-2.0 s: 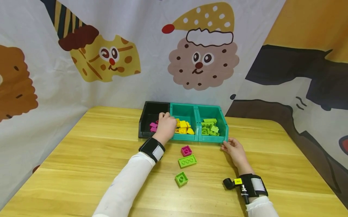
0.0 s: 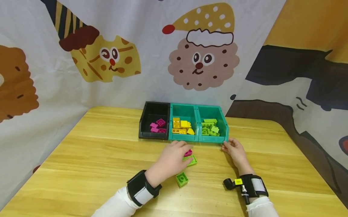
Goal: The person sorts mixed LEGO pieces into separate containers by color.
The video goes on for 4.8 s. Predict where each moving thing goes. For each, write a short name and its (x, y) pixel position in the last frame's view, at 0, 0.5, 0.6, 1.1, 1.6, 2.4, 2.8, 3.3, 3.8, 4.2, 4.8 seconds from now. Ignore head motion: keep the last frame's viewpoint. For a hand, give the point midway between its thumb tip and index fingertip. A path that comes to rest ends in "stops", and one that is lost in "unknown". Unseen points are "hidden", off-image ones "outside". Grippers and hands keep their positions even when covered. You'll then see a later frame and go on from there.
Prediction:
lime green square LEGO brick: (182, 179) (182, 179) (182, 179) (182, 179) (186, 184) (186, 184) (189, 184) (200, 148) (202, 129) (201, 126) hidden
left hand: (195, 154) (195, 170) (195, 174) (191, 186) (188, 188) (189, 186) (194, 186) (204, 149) (204, 129) (203, 126) (210, 127)

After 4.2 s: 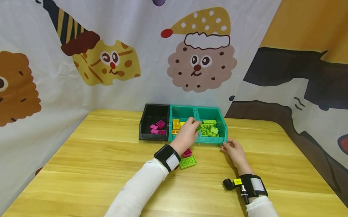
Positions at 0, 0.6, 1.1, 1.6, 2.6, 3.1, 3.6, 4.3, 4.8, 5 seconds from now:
left hand: (202, 127) (209, 128) (209, 128) (208, 127) (209, 146) (200, 150) (198, 157) (191, 153) stops

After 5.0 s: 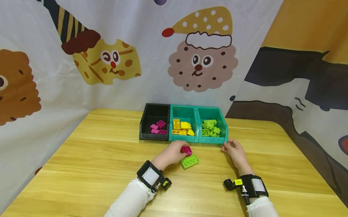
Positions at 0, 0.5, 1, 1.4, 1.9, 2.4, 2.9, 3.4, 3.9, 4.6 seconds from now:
magenta square LEGO brick: (186, 151) (184, 145) (170, 131) (158, 125) (157, 124) (160, 122) stops
left hand: (189, 151) (186, 147) (171, 131) (159, 126) (159, 125) (161, 124) (162, 122) (169, 122) (179, 129) (191, 142)

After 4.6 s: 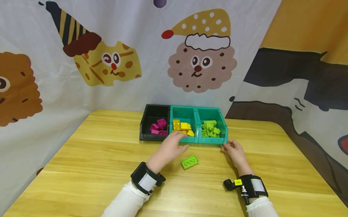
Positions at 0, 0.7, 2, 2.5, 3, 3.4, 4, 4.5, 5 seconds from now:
long flat lime green LEGO plate: (190, 162) (192, 162) (196, 165) (199, 158) (203, 140) (207, 134) (214, 136) (205, 169) (208, 173)
left hand: (190, 142) (197, 163) (192, 168) (195, 163) (202, 141) (208, 134) (210, 136) (216, 152) (208, 175)

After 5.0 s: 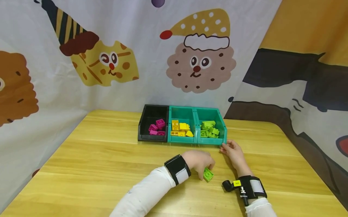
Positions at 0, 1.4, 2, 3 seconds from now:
long flat lime green LEGO plate: (207, 174) (209, 126) stops
left hand: (207, 176) (207, 133) stops

